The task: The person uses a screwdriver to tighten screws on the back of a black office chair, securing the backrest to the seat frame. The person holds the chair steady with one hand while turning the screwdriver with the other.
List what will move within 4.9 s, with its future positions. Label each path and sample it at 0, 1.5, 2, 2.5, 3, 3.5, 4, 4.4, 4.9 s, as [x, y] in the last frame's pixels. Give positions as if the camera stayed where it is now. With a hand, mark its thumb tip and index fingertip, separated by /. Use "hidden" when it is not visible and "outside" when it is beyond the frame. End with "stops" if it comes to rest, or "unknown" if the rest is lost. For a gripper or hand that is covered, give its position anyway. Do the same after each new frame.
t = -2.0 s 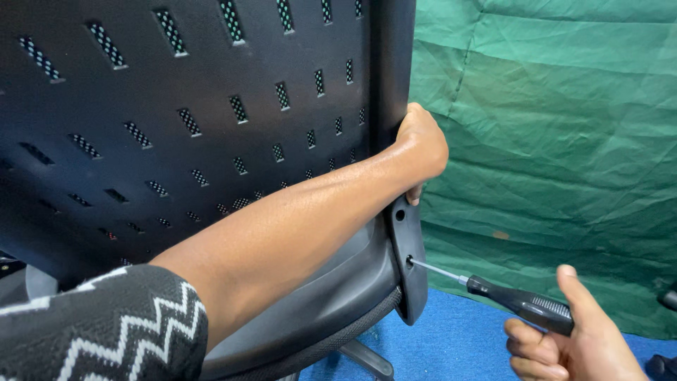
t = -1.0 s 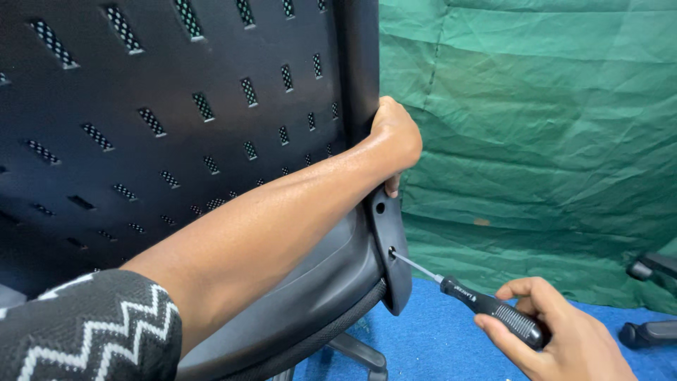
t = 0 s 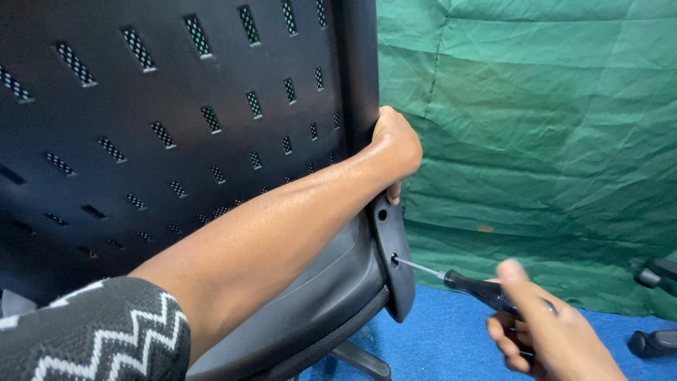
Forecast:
black-handled screwdriver: [476, 288] [471, 290] [459, 310] [467, 300] [475, 303] [463, 302] [460, 303] [463, 290] [454, 299]
left hand: [385, 207]/[384, 169] [379, 204]/[381, 175] [377, 203]/[380, 177] [380, 193]/[381, 175] stops
right hand: [499, 287]/[493, 306] [511, 272]/[475, 311] [468, 336]/[470, 303] [491, 307]/[462, 316] [512, 293]/[488, 337] [477, 300]/[480, 302] [474, 301]/[478, 311] [478, 303]/[478, 304] [465, 310]/[461, 309]

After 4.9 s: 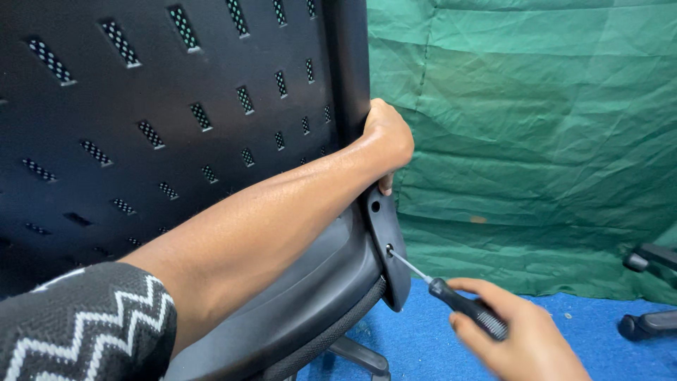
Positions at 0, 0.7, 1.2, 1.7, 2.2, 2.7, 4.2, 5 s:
black-handled screwdriver: [452, 298] [455, 306] [464, 302] [451, 295] [468, 295] [454, 294] [454, 266] [456, 268]
right hand: [463, 309]/[459, 308] [468, 309]/[462, 316] [497, 297]/[465, 322] [467, 316]/[463, 281] [503, 276]/[456, 310] [467, 313]/[474, 281] [466, 253]/[457, 270] [477, 251]/[483, 269]

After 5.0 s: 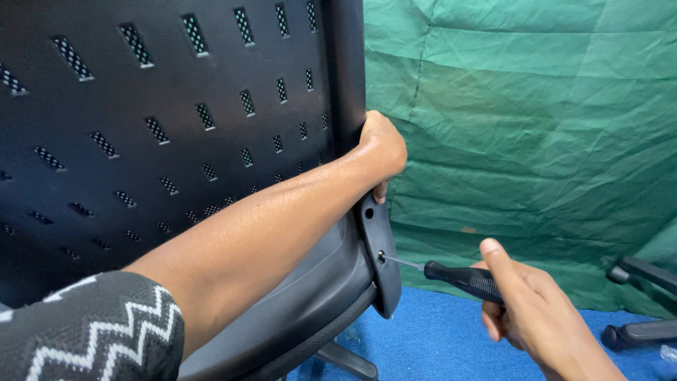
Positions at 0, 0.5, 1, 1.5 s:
black-handled screwdriver: [450, 275] [456, 282] [446, 289] [451, 299]
right hand: [470, 259]/[475, 277] [473, 303]/[476, 273] [473, 281]/[461, 282] [485, 285]/[458, 322]

